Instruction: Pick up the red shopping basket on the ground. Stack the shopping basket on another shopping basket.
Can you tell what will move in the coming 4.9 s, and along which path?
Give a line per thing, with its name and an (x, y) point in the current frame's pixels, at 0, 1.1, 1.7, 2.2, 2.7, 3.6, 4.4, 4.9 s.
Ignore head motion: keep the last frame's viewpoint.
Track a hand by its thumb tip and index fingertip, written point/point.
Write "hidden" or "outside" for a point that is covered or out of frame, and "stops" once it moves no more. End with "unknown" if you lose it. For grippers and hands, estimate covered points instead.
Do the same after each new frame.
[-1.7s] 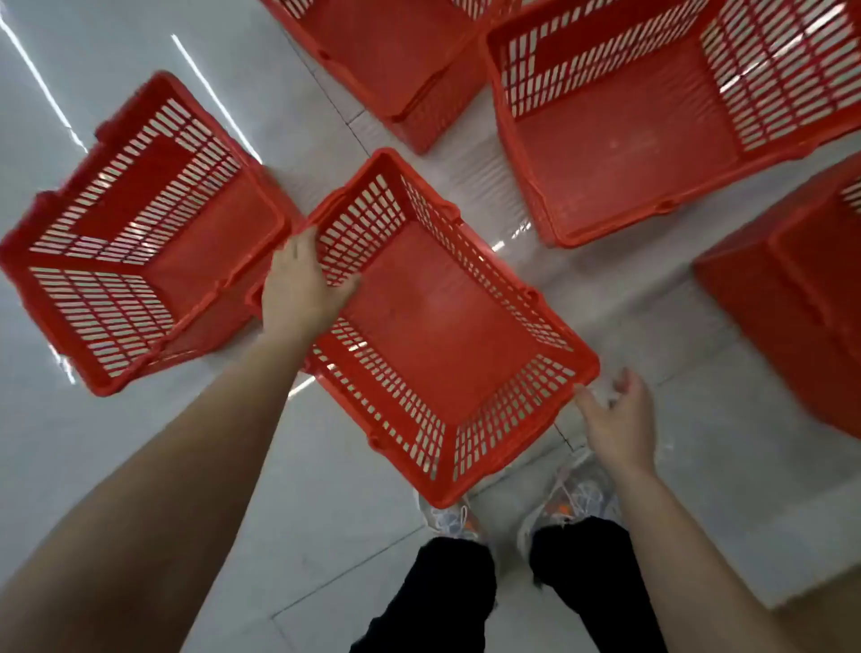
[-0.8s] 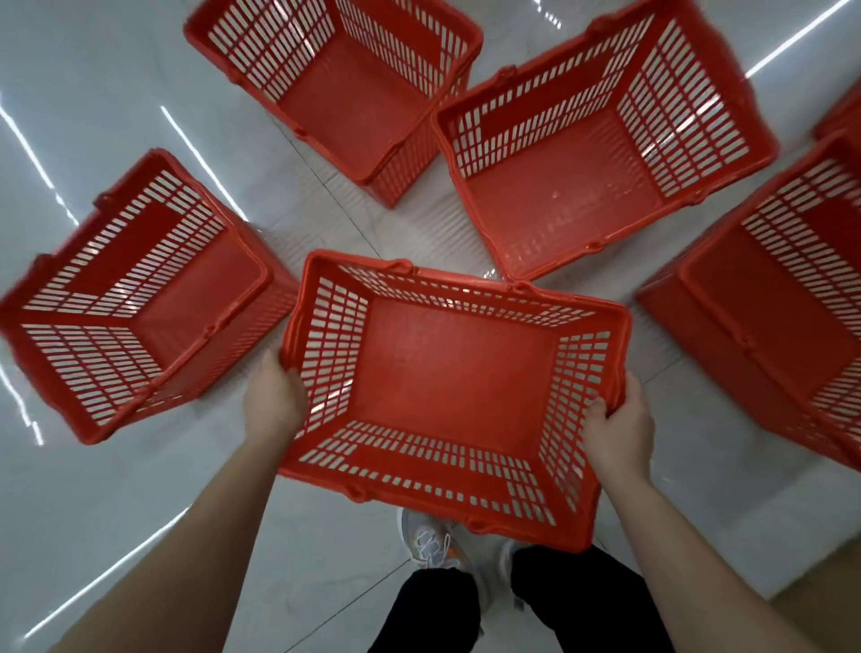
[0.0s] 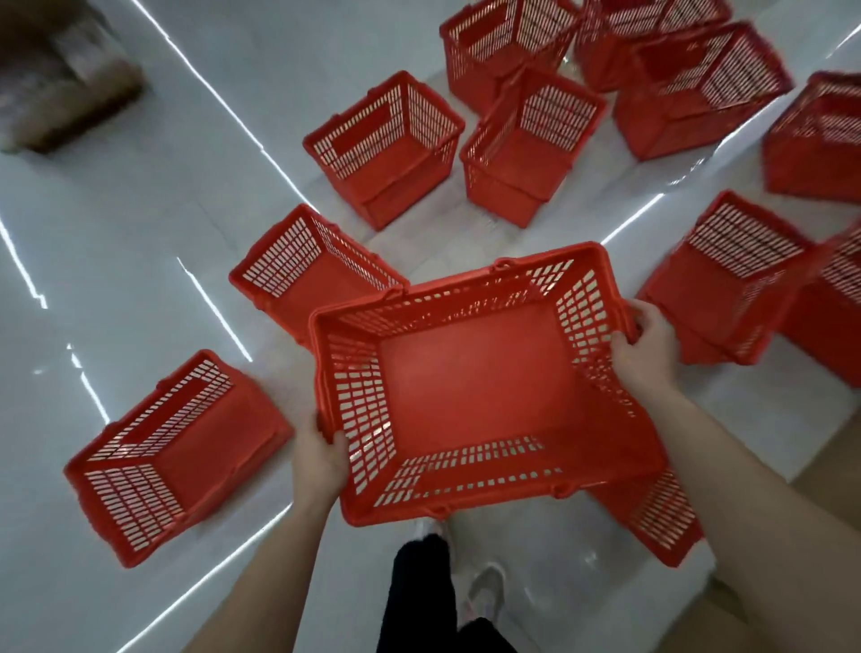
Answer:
red shopping basket: (478, 384) (478, 343) (485, 339) (476, 182) outside (381, 64) (374, 87) (374, 87)
red shopping basket: hidden hidden (486, 354) (473, 213) (400, 26) (387, 89) hidden hidden
left hand: (341, 436)/(337, 409) (410, 387)/(387, 386) (402, 375)/(392, 371) (325, 211)/(311, 208) (226, 17)/(215, 26) (318, 114)/(304, 113) (339, 139)/(325, 150) (283, 97)/(272, 137)
right hand: (619, 338)/(618, 306) (547, 309)/(554, 294) (566, 314)/(566, 299) (611, 158)/(615, 141) outside (443, 26)/(446, 18) (423, 82)/(425, 77) (322, 26)/(316, 34)

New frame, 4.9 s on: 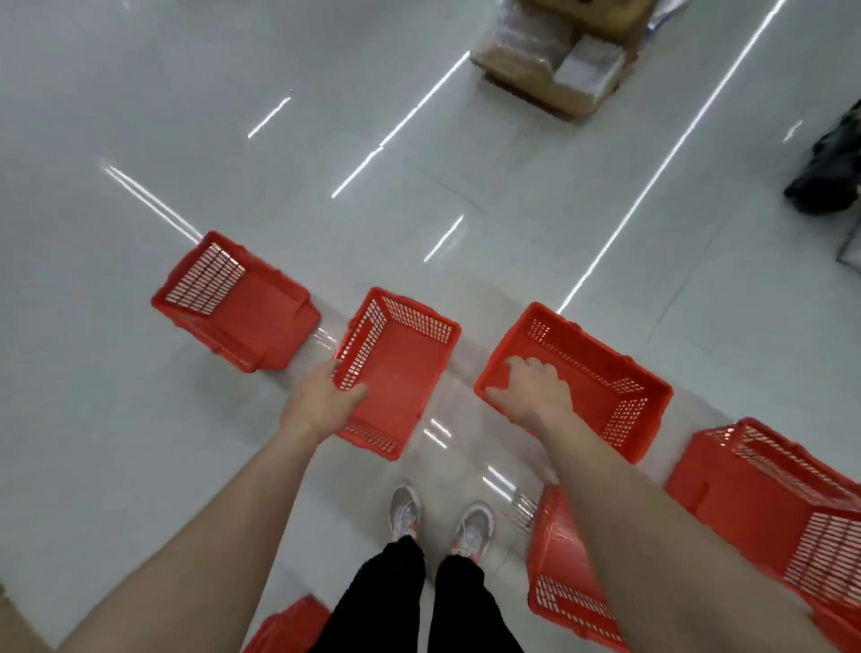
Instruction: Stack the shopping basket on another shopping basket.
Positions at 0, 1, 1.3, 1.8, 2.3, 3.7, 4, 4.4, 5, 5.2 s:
red shopping basket: (235, 303) (235, 303) (235, 303) (235, 303) (249, 309) (237, 511) (401, 559) (549, 486) (585, 393) (571, 398)
left hand: (367, 388)/(351, 376) outside outside (117, 248)/(115, 234) (187, 268)/(189, 264) (88, 307)/(121, 295) (290, 372)/(323, 359) (442, 350)/(453, 336) (523, 342)/(521, 329) (515, 349)/(515, 336)
right hand: (487, 389)/(506, 369) (60, 302)/(107, 284) (86, 271)/(127, 269) (210, 301)/(235, 308) (274, 342)/(285, 336) outside outside outside (717, 455)/(729, 445) (684, 447)/(698, 439)

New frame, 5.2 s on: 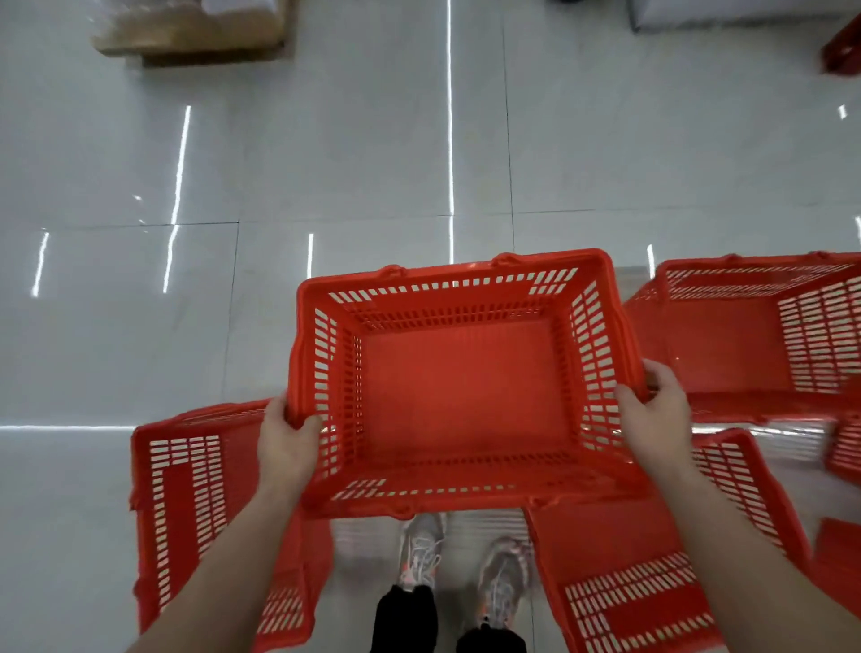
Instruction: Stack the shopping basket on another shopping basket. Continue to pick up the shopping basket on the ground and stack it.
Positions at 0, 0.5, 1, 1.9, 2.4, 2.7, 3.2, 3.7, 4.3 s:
red shopping basket: (215, 512) (215, 512) (215, 512) (253, 504) (220, 521) (113, 535) (233, 468) (457, 403) (476, 388)
left hand: (316, 418)/(307, 395) (331, 415)/(310, 395) (185, 602)/(165, 590) (211, 640)/outside outside outside outside (256, 415)/(239, 394) (338, 394)/(310, 378)
right hand: (616, 387)/(624, 362) (571, 419)/(584, 402) (360, 503)/(366, 465) (211, 444)/(206, 411) (185, 424)/(191, 404) (99, 420)/(116, 388) (381, 427)/(388, 382) (667, 438)/(673, 401) (588, 418)/(613, 390)

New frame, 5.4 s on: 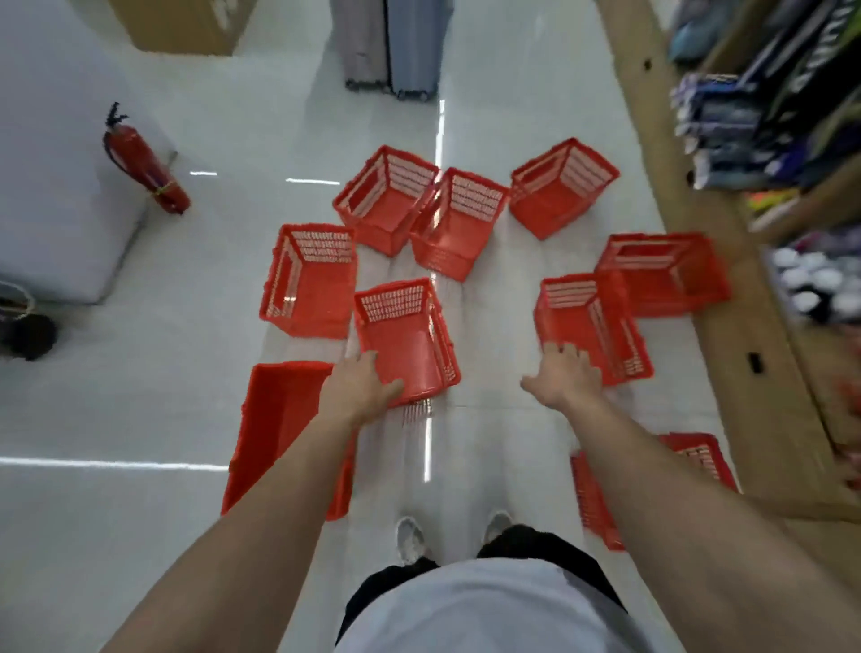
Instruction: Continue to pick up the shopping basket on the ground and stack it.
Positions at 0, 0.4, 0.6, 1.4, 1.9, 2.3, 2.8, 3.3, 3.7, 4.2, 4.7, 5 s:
red shopping basket: (652, 485) (652, 485) (652, 485) (652, 485) (629, 498) (631, 498) (609, 475) (495, 440) (369, 428) (290, 434) (298, 429) (306, 437)
left hand: (402, 382)/(377, 363) (656, 476)/(625, 425) (769, 548)/(727, 486) (725, 462)/(685, 437) (621, 475)/(590, 468) (603, 485)/(594, 477) (572, 517)/(550, 509) (447, 589)/(419, 589) (311, 574)/(285, 596) (230, 541)/(215, 565) (248, 506)/(235, 525) (261, 509)/(253, 529)
right hand: (519, 380)/(546, 354) (783, 567)/(823, 558) outside (845, 518)/(860, 520) (730, 480)/(735, 478) (734, 475)/(727, 468) (728, 410)/(711, 397) (590, 334)/(571, 319) (397, 302)/(383, 293) (271, 331)/(262, 320) (281, 352)/(277, 338) (296, 366)/(289, 359)

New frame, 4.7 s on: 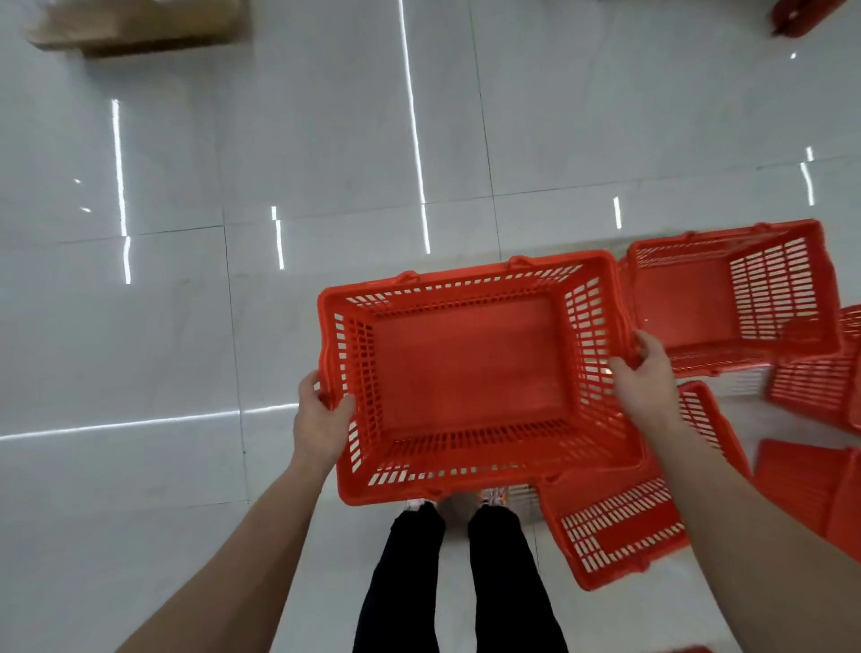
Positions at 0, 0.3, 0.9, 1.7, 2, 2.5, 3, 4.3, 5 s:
red shopping basket: (474, 377) (465, 375) (459, 364) (459, 364) (459, 364) (459, 364) (459, 364) hidden hidden
red shopping basket: (632, 505) (632, 505) (632, 505) (632, 505) (640, 473) (603, 472) (618, 596) (469, 353) (468, 326)
left hand: (352, 390)/(326, 372) (356, 383)/(333, 372) (509, 409)/(483, 366) (645, 574)/(620, 538) (584, 541)/(542, 512) (548, 527)/(539, 504) outside (344, 397)/(327, 378) (464, 454)/(423, 419)
right hand: (608, 359)/(630, 335) (576, 361)/(585, 341) (726, 433)/(749, 416) (788, 603)/(797, 587) (742, 522)/(750, 504) (738, 500)/(749, 492) outside (645, 374)/(644, 377) (671, 434)/(683, 404)

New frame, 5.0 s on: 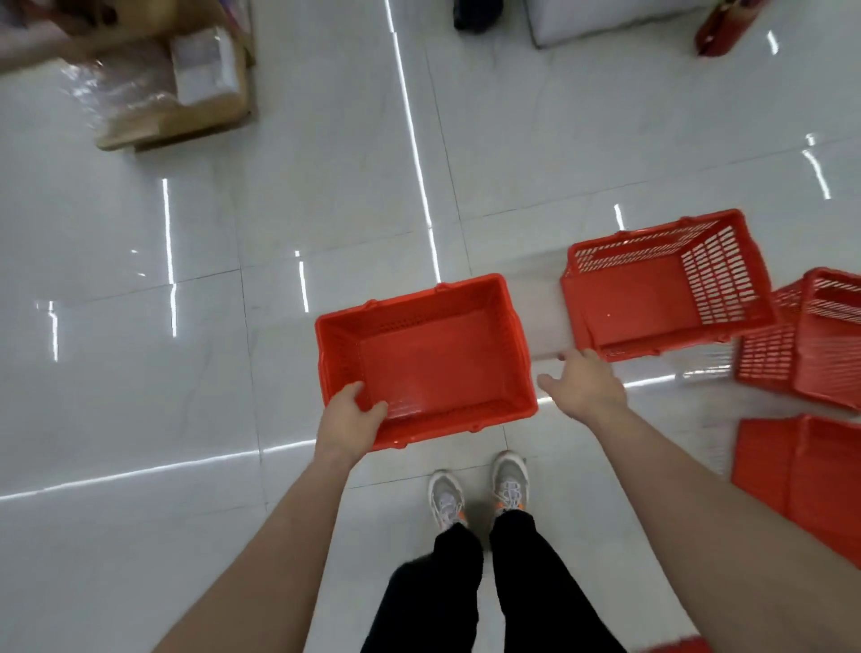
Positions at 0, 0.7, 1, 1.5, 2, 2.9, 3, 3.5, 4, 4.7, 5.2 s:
red shopping basket: outside outside outside outside outside outside outside outside outside (460, 439) (420, 372)
left hand: (383, 402)/(358, 383) (703, 641)/(697, 531) outside outside outside outside outside outside outside (205, 514)/(213, 482) (280, 404)/(276, 396)
right hand: (540, 377)/(560, 357) outside outside outside outside outside outside outside outside (686, 473)/(696, 434) (515, 322)/(518, 303)

